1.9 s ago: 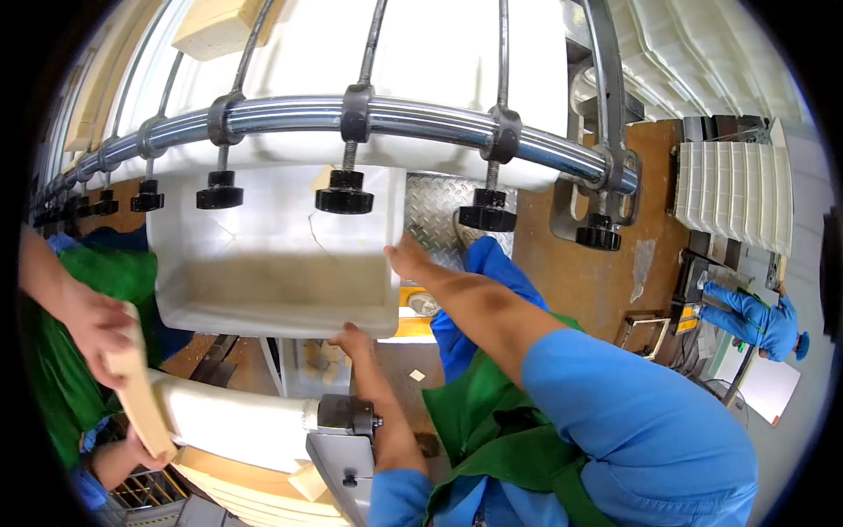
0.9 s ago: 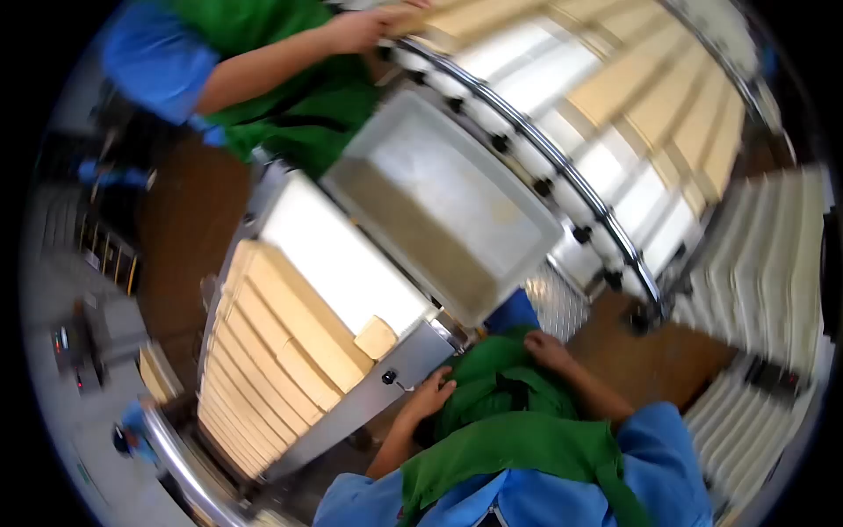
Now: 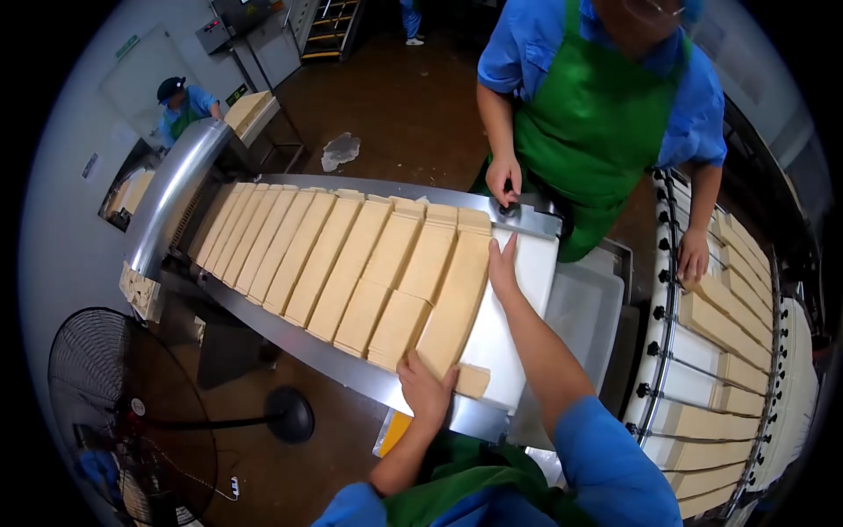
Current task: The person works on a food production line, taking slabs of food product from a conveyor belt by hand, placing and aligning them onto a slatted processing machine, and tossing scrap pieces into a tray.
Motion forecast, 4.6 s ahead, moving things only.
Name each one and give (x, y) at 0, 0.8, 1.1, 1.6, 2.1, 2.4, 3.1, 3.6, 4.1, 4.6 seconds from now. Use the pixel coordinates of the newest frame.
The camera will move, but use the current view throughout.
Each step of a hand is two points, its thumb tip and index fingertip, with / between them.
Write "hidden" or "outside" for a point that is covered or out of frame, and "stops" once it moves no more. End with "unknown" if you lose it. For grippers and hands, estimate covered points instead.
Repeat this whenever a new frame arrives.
long beige food slab 1: (456, 296) (496, 317) (586, 341) (684, 381) (697, 386) (683, 382) (707, 399) stops
long beige food slab 2: hidden (435, 289) (435, 289) (435, 289) (435, 289) (435, 289) (384, 265) (389, 270) (577, 323) (711, 347)
left hand: (454, 370)/(411, 351) (460, 382)/(440, 340) (526, 370)/(526, 331) (662, 385)/(682, 358) (674, 386)/(690, 366) (644, 390)/(662, 366) (380, 341)/(348, 320) (392, 340)/(354, 317) (498, 351)/(491, 314) (665, 337)/(682, 301)
right hand: (489, 239)/(513, 232) (518, 273)/(552, 255) (634, 327)/(664, 336) (723, 383)/(717, 388) (728, 382)/(734, 392) (721, 376)/(730, 384) (442, 268)/(462, 241) (398, 229)/(421, 210) (596, 295)/(627, 305) (716, 350)/(714, 360)

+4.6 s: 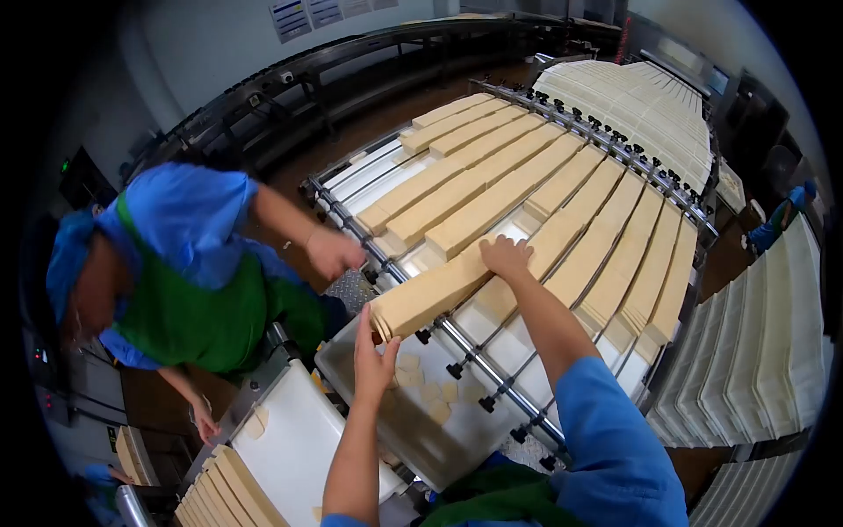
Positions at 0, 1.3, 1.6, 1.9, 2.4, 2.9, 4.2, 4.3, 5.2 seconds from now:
long beige food slab 2: (432, 292) (513, 238) (499, 283) (499, 283) hidden hidden hidden hidden hidden
long beige food slab 3: hidden hidden hidden (241, 511) (245, 512) (238, 510) (404, 453) (478, 452) (629, 399)
left hand: (394, 339)/(363, 307) (366, 457)/(353, 448) unknown
right hand: (484, 243)/(501, 242) (470, 282)/(484, 258) unknown

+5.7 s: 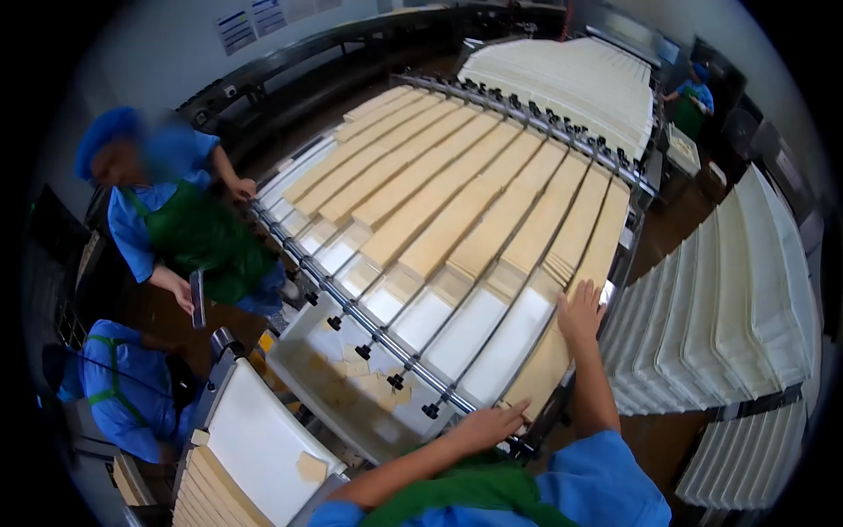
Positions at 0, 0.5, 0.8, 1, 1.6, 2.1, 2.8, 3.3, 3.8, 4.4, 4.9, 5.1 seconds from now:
long beige food slab 3: (547, 362) (557, 337) stops
long beige food slab 4: (230, 490) (230, 490) (230, 490) (233, 489) (241, 489) (264, 444) (481, 385) (505, 351) (511, 340) (536, 303) stops
flat square beige scrap: (312, 466) (321, 456) (324, 454) (321, 461) hidden hidden hidden hidden hidden hidden hidden hidden
small beige scrap piece 2: hidden hidden hidden hidden hidden hidden hidden (468, 416) (445, 390) hidden hidden hidden
left hand: (506, 429)/(514, 419) (320, 460)/(310, 456) (276, 518)/(265, 523) (278, 524)/outside (274, 521)/(260, 526) (289, 495)/(264, 489) (445, 458)/(435, 426) (475, 424)/(471, 391) (436, 407)/(438, 378) (280, 492)/(261, 497) (274, 522)/outside (272, 521)/outside
right hand: (559, 297)/(583, 283) (381, 366)/(382, 339) (291, 444)/(282, 428) (263, 457)/(251, 438) (205, 467)/(197, 445) (243, 409)/(251, 375) (523, 305)/(537, 304) (540, 279)/(554, 271) (526, 282)/(553, 265) (350, 368)/(348, 338) (261, 456)/(248, 434) (227, 468)/(215, 444)

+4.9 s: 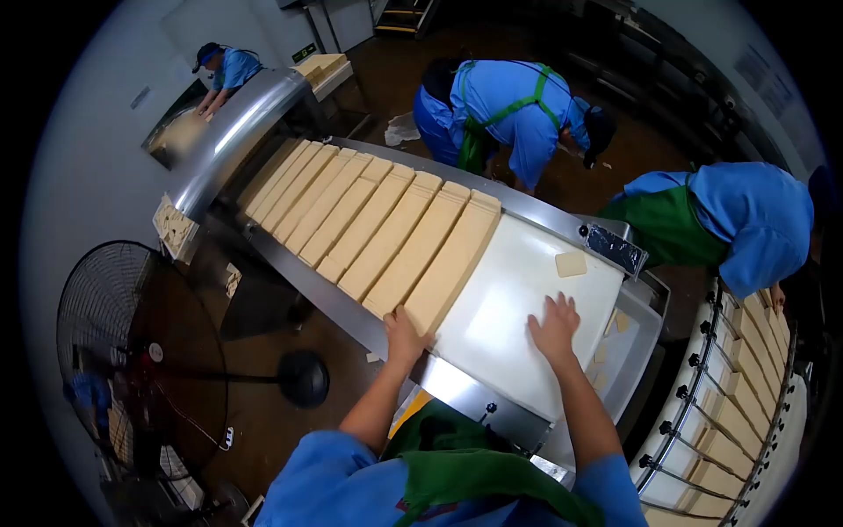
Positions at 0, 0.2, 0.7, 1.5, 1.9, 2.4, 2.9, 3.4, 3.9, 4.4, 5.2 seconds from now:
long beige food slab 5: (454, 263) (452, 262) (453, 272) (660, 445) (673, 502) (679, 506) (668, 494) (689, 510) hidden hidden hidden
long beige food slab 6: hidden hidden hidden hidden hidden hidden hidden (480, 301) (439, 272) (433, 256) (515, 295)
small beige scrap piece 3: hidden hidden hidden hidden hidden (652, 496) (656, 482) (624, 421) hidden hidden hidden
left hand: (430, 336)/(400, 306) (434, 336)/(400, 305) (436, 340)/(408, 307) (593, 436)/(618, 404) (635, 502)/(670, 478) (642, 508)/(667, 488) (645, 485)/(669, 472) (580, 411)/(585, 400) (412, 332)/(384, 308) (434, 330)/(398, 300) (467, 357)/(454, 321)
right hand: (531, 319)/(551, 297) (489, 263)/(513, 241) (476, 227)/(502, 210) (683, 447)/(693, 458) (686, 494)/(678, 501) (694, 497)/(690, 500) (692, 491)/(696, 503) (673, 457)/(688, 447) (562, 370)/(567, 357) (481, 256)/(501, 237) (547, 262)/(584, 258)

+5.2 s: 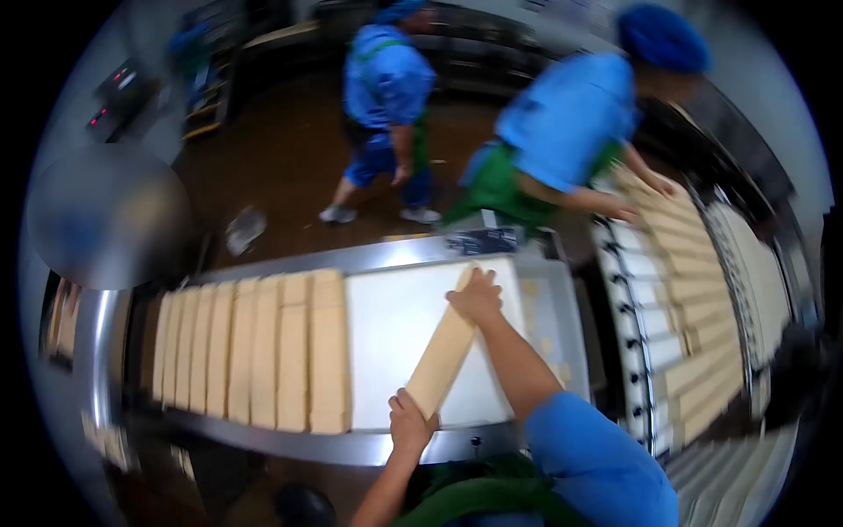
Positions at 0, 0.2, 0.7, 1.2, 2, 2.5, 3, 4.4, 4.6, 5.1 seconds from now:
long beige food slab 6: (443, 345) (523, 345) (660, 356) (673, 350) (706, 346) (699, 344) (699, 344) hidden hidden hidden
long beige food slab 7: hidden hidden hidden hidden hidden (407, 347) (407, 347) (366, 351) (412, 349) (594, 336)
left hand: (436, 415)/(404, 395) (484, 408)/(458, 384) (622, 379)/(630, 345) (650, 371)/(658, 342) (640, 359)/(646, 337) (539, 384)/(537, 371) (458, 402)/(454, 389) (397, 410)/(355, 405) (418, 410)/(382, 400) (544, 378)/(530, 348)
right hand: (448, 295)/(476, 271) (518, 305)/(550, 291) (679, 339)/(683, 347) (687, 337)/(686, 342) (666, 354)/(667, 343) (658, 351)/(656, 345) (655, 351)/(660, 345) (356, 300)/(365, 271) (411, 300)/(433, 267) (613, 311)/(636, 309)

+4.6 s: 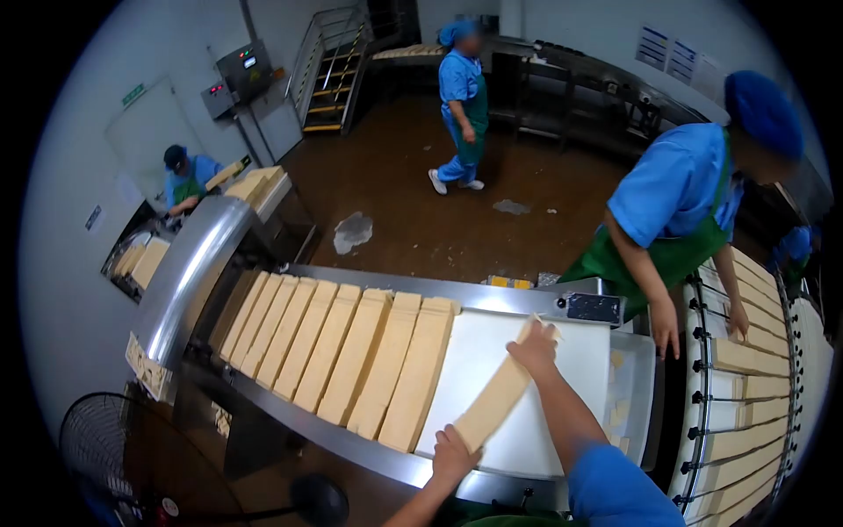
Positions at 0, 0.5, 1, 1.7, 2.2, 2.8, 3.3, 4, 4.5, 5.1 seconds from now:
long beige food slab 7: (499, 393) (666, 419) (722, 413) (727, 415) (725, 414) (753, 419) (746, 418) stops
left hand: (483, 450)/(452, 432) (607, 449)/(605, 417) (701, 423)/(715, 390) (705, 425)/(717, 398) (709, 425)/(721, 401) (701, 424)/(710, 404) (611, 490)/(615, 481) (600, 488)/(605, 481) stops
right hand: (510, 347)/(537, 320) (687, 397)/(706, 399) (741, 408)/(738, 416) (749, 410)/(749, 412) (747, 413)/(752, 407) (724, 418)/(734, 404) (712, 420)/(720, 409) (710, 422)/(715, 413) stops

